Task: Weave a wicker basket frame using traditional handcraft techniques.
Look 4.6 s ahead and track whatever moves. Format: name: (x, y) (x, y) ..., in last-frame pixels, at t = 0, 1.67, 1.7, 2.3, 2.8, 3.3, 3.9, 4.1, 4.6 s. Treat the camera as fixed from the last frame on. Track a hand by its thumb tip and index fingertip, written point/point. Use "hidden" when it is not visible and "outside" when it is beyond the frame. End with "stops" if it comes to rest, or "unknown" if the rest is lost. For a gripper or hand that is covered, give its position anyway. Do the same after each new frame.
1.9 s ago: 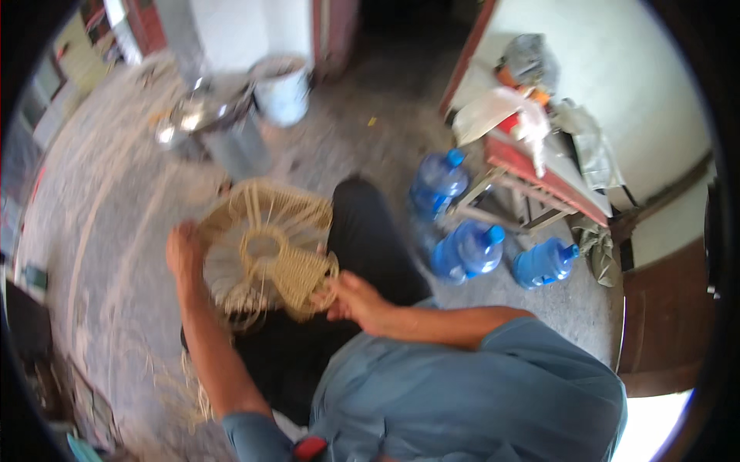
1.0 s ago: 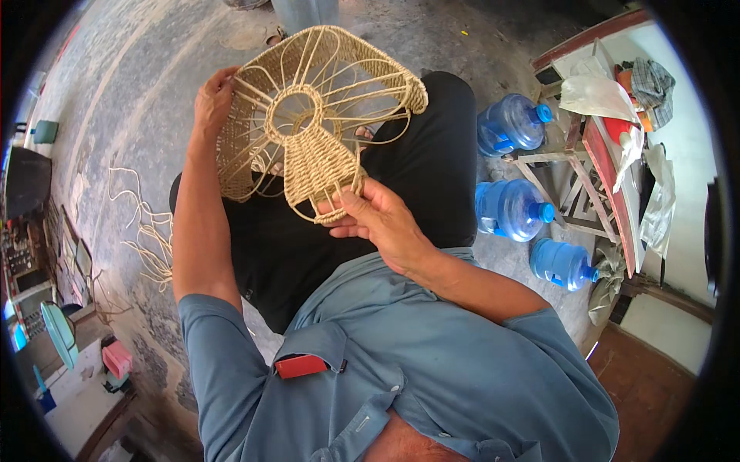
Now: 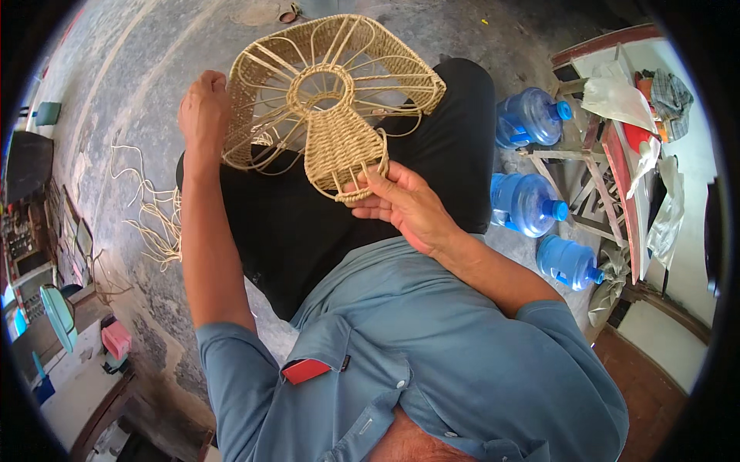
long wicker weaving strand: hidden hidden hidden (335, 151) (333, 151) (332, 156) (332, 155) (330, 161) (371, 176)
left hand: (220, 74)/(217, 74) (352, 210)/(354, 194) (353, 210)/(353, 196) (356, 208)/(355, 196) (357, 205)/(351, 195) (358, 206)/(352, 195) (366, 204)/(373, 181) stops
right hand: (373, 171)/(357, 176) (342, 157)/(345, 148) (348, 158)/(349, 146) (357, 180)/(352, 164) (368, 170)/(352, 158) (375, 167)/(378, 146) (377, 170)/(372, 157) (378, 172)/(368, 163) (387, 177)/(375, 164)

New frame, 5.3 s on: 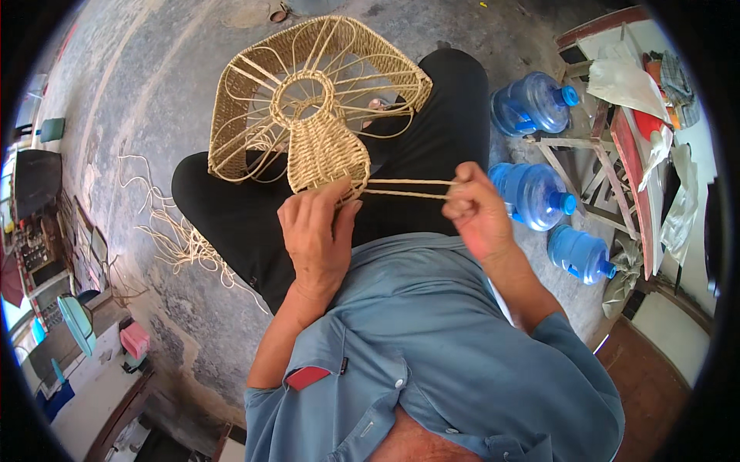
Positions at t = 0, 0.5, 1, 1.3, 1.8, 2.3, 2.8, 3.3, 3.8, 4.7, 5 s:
long wicker weaving strand: (416, 182) (462, 183) (472, 189) (480, 203) (472, 230) (432, 184) (439, 183) (437, 174) (443, 162) (438, 156) (461, 202)
left hand: (353, 204)/(349, 184) (351, 202)/(338, 191) (355, 201)/(346, 191) (365, 202)/(368, 190) (357, 192)/(354, 186) (350, 186)/(348, 185) (355, 199)/(356, 184) (355, 200)/(349, 187) (353, 201)/(348, 188) (359, 198)/(361, 187) (365, 195)/(366, 187)
right hand: (458, 187)/(462, 175) (554, 187)/(562, 198) (565, 204)/(568, 211) (571, 226)/(573, 232) (599, 261)/(593, 264) (456, 231)/(446, 242) (368, 189)/(355, 183) (369, 186)/(357, 185) (370, 184)/(359, 185) (436, 193)/(449, 213) (551, 206)/(562, 217)

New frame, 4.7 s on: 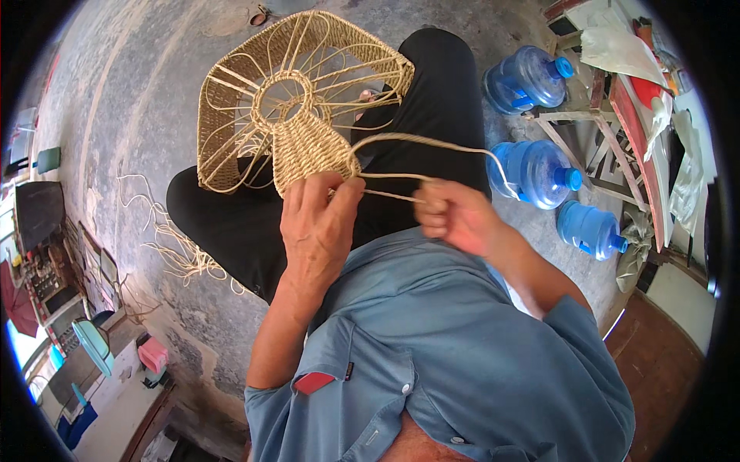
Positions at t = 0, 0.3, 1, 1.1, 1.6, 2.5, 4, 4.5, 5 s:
long wicker weaving strand: (430, 143) (463, 187) (508, 182) (502, 177) (426, 155) (438, 160) (446, 133) (452, 137) (436, 145)
left hand: (352, 195)/(353, 183) (358, 191)/(357, 183) (349, 186)/(345, 179) (348, 185)/(344, 177) (345, 185)/(340, 175) (335, 175)/(332, 164) (220, 122)/(232, 132) (191, 155)/(206, 167) (272, 191)/(279, 187)
right hand: (433, 182)/(449, 201) (556, 184)/(569, 194) (615, 194)/(613, 202) (614, 189)/(610, 195) (423, 191)/(416, 188) (347, 181)/(347, 156) (340, 168)/(341, 151) (343, 168)/(341, 154) (351, 179)/(350, 162)

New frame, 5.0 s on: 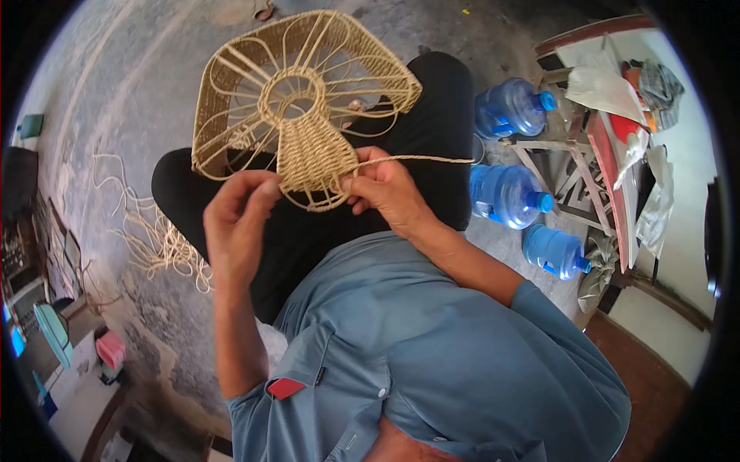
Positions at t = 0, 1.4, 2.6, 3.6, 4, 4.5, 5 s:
long wicker weaving strand: (428, 158) (417, 162) (401, 166) (410, 160) (412, 162) (412, 166) (403, 167)
left hand: (271, 181)/(277, 179) (317, 195)/(317, 178) (255, 173)/(255, 164) (298, 187)/(306, 180) (306, 196)/(296, 180) (298, 199)/(279, 179) (278, 231)/(273, 217)
right hand: (344, 180)/(343, 165) (350, 178)/(352, 162) (340, 214)/(327, 204) (333, 217)/(326, 204) (331, 218)/(328, 205) (329, 218)/(330, 208) (321, 218)/(312, 207)

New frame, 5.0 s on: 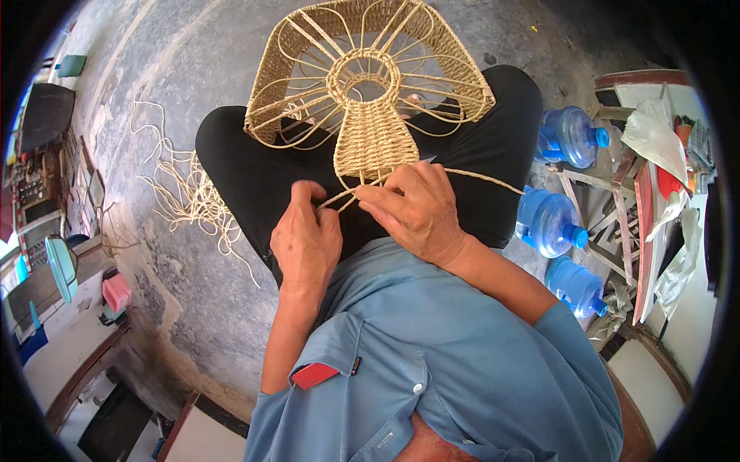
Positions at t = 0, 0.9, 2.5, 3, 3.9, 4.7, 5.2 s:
long wicker weaving strand: (462, 173) (246, 234) (276, 254) (277, 232) (248, 237) (221, 256) (286, 198)
left hand: (323, 210)/(320, 196) (165, 268)/(161, 266) (339, 181)/(359, 184) (355, 177)/(361, 189) (147, 258)/(156, 260) (116, 274)/(111, 274) (335, 187)/(355, 183)
right hand: (371, 207)/(365, 194) (373, 209)/(372, 210) (360, 193)/(374, 190) (365, 195)/(376, 183) (354, 204)/(363, 198) (355, 194)/(370, 194) (356, 195)/(373, 193)

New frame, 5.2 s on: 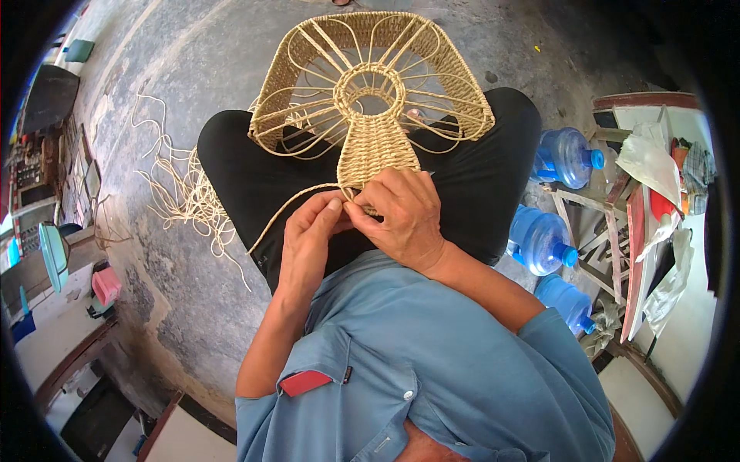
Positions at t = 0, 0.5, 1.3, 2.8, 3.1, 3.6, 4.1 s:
long wicker weaving strand: (286, 206) (286, 214) (421, 182) (283, 227) (285, 226) (292, 221) (297, 217)
left hand: (334, 198)/(353, 196) (314, 187)/(357, 197) (360, 204)/(362, 197) (374, 218)/(375, 199) (373, 218)/(374, 198) (385, 214)/(400, 192) (390, 212)/(402, 192)
right hand: (354, 207)/(371, 206) (350, 200)/(363, 198) (472, 148)/(459, 163) (396, 191)/(382, 173) (399, 185)/(401, 169) (408, 183)/(404, 168) (410, 187)/(395, 170)

